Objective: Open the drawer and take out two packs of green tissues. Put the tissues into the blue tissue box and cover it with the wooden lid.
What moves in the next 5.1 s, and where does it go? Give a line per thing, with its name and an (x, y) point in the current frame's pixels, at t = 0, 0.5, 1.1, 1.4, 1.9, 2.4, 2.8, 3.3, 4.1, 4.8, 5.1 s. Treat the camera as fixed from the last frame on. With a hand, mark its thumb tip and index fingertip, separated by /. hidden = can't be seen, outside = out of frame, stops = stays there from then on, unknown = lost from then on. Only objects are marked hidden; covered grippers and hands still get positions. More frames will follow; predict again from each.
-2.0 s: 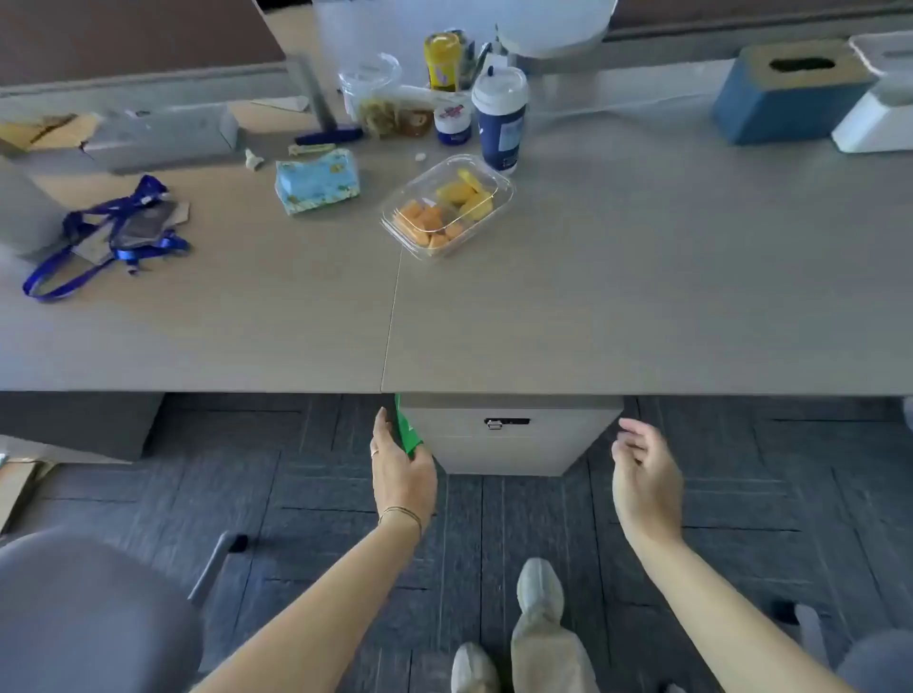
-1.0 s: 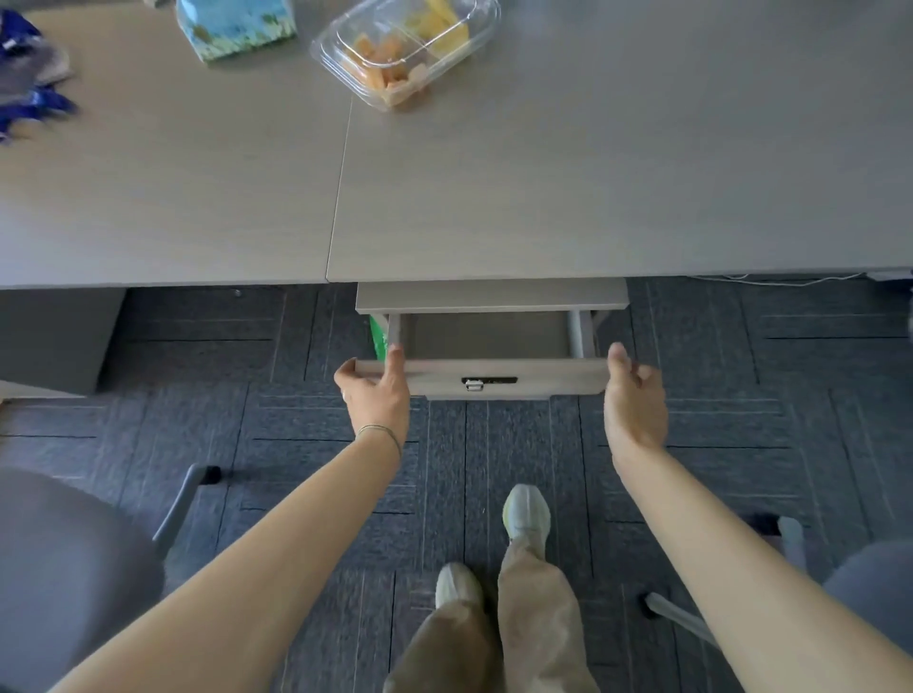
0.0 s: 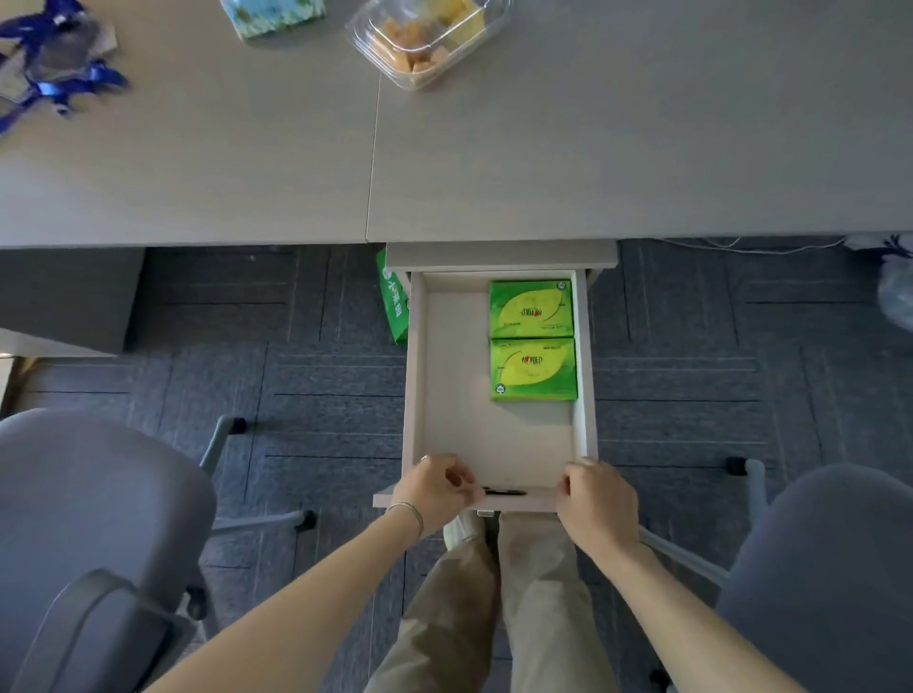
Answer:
light wooden drawer: (496, 389) (503, 409) (503, 409) (503, 409) (503, 409) (503, 409) (503, 409) (503, 409) hidden hidden hidden
green tissue pack: (534, 369) (534, 369) (466, 409) (466, 409) (465, 410) (491, 337) (542, 184) (606, 18) outside outside outside
green tissue pack: (531, 309) (531, 309) (521, 321) (514, 331) (533, 332) (596, 285) (715, 117) outside outside outside outside
left hand: (478, 490)/(474, 485) (538, 410)/(551, 361) (472, 450)/(483, 401) (468, 450)/(482, 400) (465, 434)/(493, 367) (517, 374)/(451, 281) (593, 201)/(478, 98) outside outside outside outside
right hand: (572, 487)/(566, 498) (584, 395)/(573, 381) (533, 356)/(517, 294) (523, 362)/(516, 304) (518, 355)/(549, 285) (579, 325)/(632, 213) (695, 165)/(783, 12) outside outside outside outside

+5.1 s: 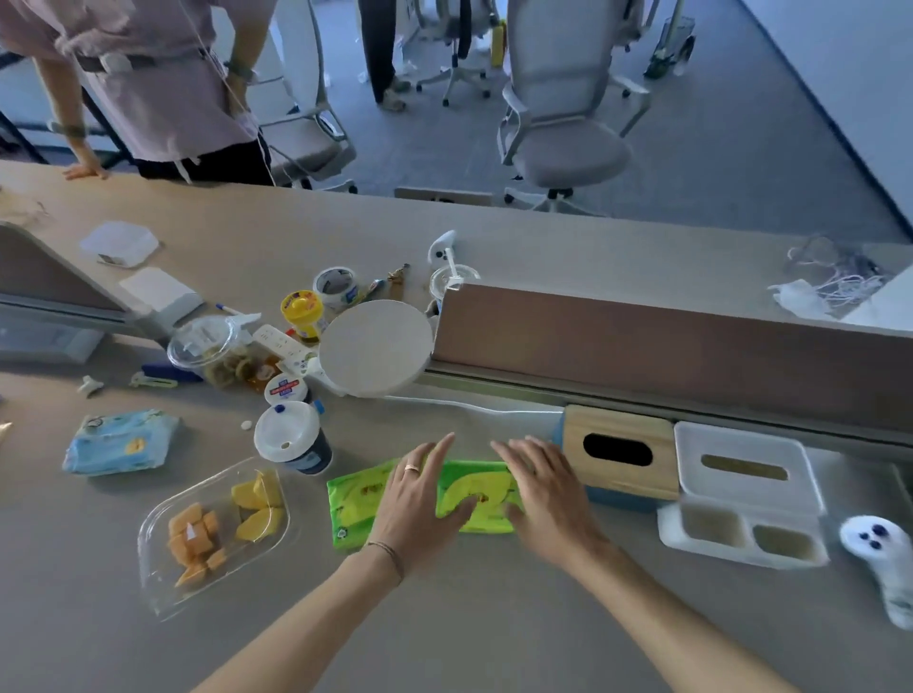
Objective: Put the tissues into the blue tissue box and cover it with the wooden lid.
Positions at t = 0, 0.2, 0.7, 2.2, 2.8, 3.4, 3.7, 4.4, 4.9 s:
blue tissue box: (616, 476) (616, 476) (608, 472) (626, 658) stops
slotted wooden lid: (619, 450) (619, 450) (618, 449) (632, 667) outside outside stops
left hand: (474, 499)/(450, 433) (562, 500)/(548, 432) (589, 491)/(591, 449) outside/(596, 672) outside outside/(793, 661) outside/(795, 654) (632, 603)/(619, 532) (471, 542)/(474, 459)
right hand: (506, 508)/(498, 444) (617, 503)/(607, 450) (642, 510)/(637, 480) outside outside outside outside (666, 607)/(673, 542) (542, 553)/(532, 497)

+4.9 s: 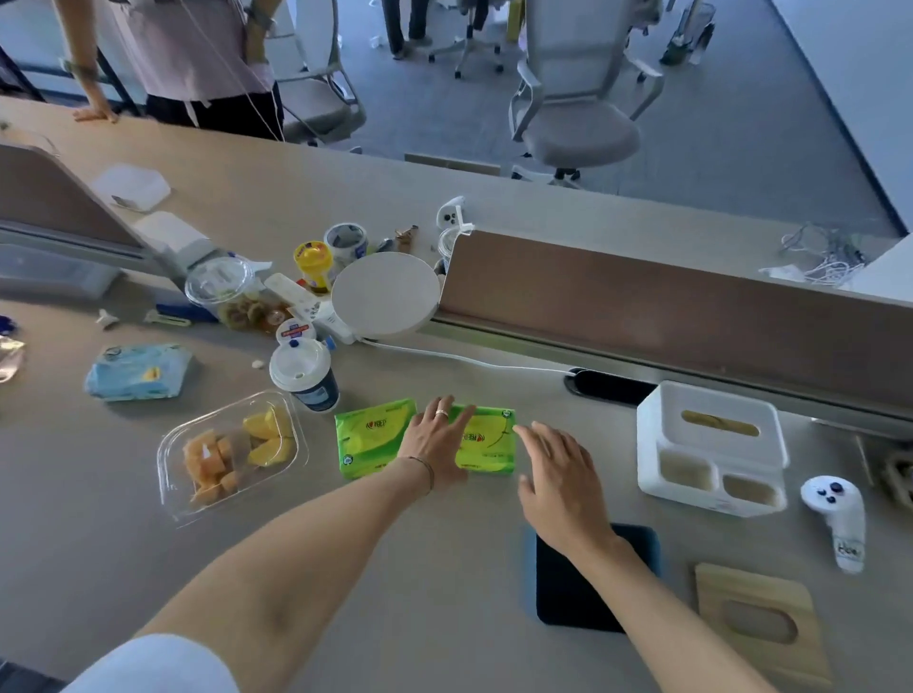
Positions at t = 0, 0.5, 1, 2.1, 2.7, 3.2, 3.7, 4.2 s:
green tissue pack: (475, 439) (486, 443) (564, 505) (592, 588) (611, 584) (602, 584) stops
slotted wooden lid: (759, 623) (759, 623) (759, 623) (759, 623) (759, 623) (755, 620) (765, 621) (753, 603)
left hand: (464, 474)/(471, 402) (471, 477)/(481, 406) (553, 546)/(563, 456) (573, 647)/(591, 545) (669, 627)/(639, 565) (722, 675)/(747, 567) (737, 674)/(785, 578) (719, 665)/(742, 575)
right hand: (528, 481)/(523, 432) (544, 493)/(531, 439) (601, 547)/(578, 448) (615, 630)/(603, 542) (716, 595)/(700, 568) (810, 663)/(797, 606) (820, 661)/(803, 606) (789, 682)/(798, 560)

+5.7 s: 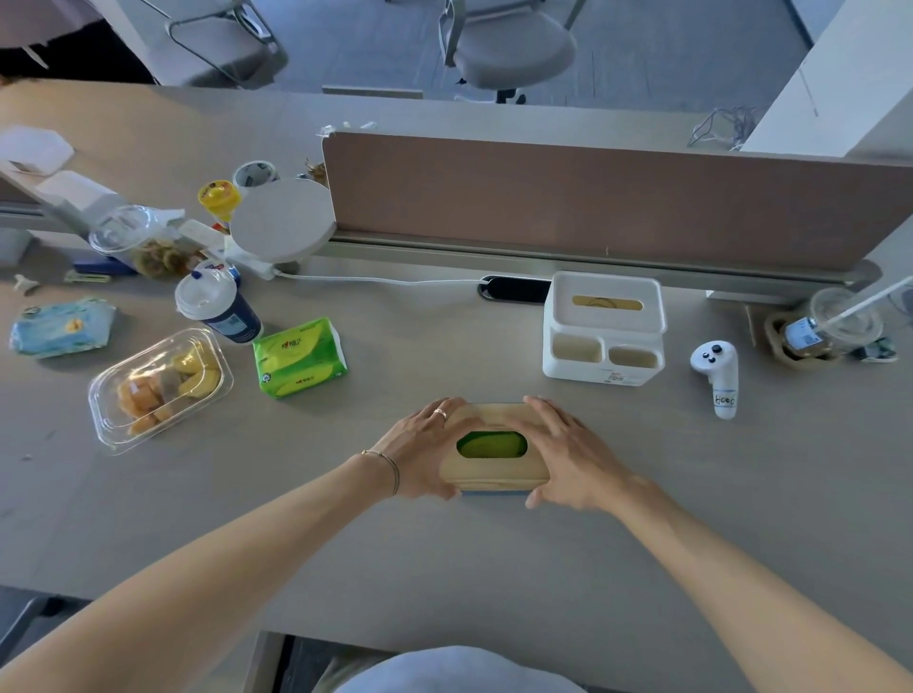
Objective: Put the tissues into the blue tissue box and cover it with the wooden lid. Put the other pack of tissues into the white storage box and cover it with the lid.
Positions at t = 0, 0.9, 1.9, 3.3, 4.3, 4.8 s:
green tissue pack: (492, 446) (492, 446) (492, 446) (485, 430) (417, 295) (415, 288)
blue tissue box: (492, 464) (492, 464) (492, 464) (484, 441) (420, 308) (417, 312)
slotted wooden lid: (492, 444) (493, 444) (494, 441) (485, 429) (418, 293) (415, 287)
left hand: (461, 491)/(485, 416) (463, 492)/(462, 449) (464, 488)/(462, 446) (478, 431)/(433, 384) (399, 298)/(374, 272) (414, 305)/(393, 259)
right hand: (526, 500)/(508, 413) (522, 494)/(519, 449) (521, 491)/(520, 447) (494, 464)/(541, 386) (433, 308)/(472, 285) (469, 301)/(491, 267)

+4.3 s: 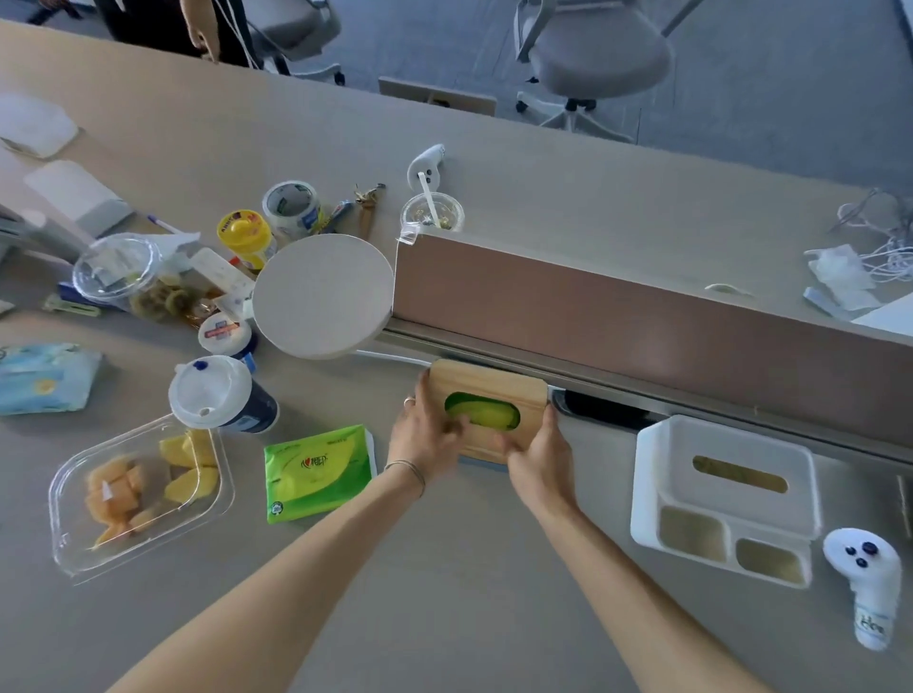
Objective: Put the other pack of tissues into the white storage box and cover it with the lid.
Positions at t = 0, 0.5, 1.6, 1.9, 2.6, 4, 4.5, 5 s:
white storage box: (723, 510) (723, 510) (691, 560) (644, 642) (614, 666) stops
slotted white lid: (736, 496) (736, 496) (707, 551) (657, 639) (621, 674) outside outside outside
left hand: (459, 417)/(429, 370) (485, 451)/(465, 385) (716, 561)/(681, 486) (662, 668)/(623, 572) outside/(624, 665) outside/(707, 679) outside outside
right hand: (502, 435)/(552, 404) (562, 461)/(595, 412) (753, 589)/(776, 525) outside/(735, 609) outside/(656, 685) outside/(737, 689) outside outside

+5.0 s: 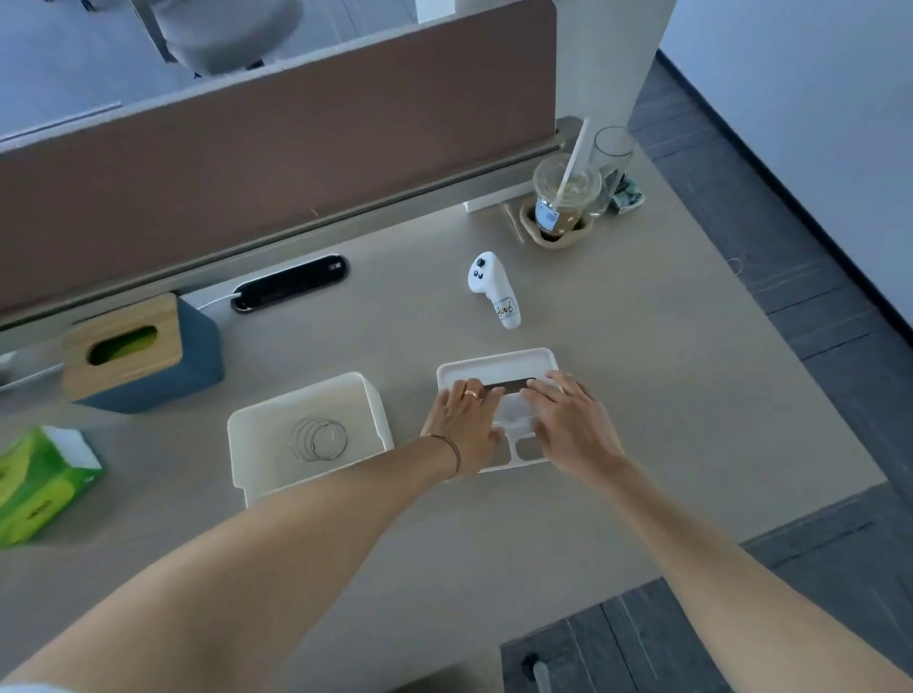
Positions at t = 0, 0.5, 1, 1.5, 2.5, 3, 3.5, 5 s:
green tissue pack: (43, 483) (43, 483) (43, 483) (56, 475) (88, 455) (274, 424) (305, 433) (289, 445)
left hand: (501, 423)/(497, 388) (307, 377)/(295, 335) outside outside (15, 481)/(3, 451) (227, 450)/(223, 409) (250, 427)/(265, 410) (485, 422)/(492, 397)
right hand: (544, 423)/(532, 398) (363, 386)/(352, 341) (83, 450)/(43, 408) (32, 472)/(4, 430) (66, 459)/(44, 393) (289, 439)/(277, 377) (328, 455)/(326, 405) (545, 428)/(525, 395)

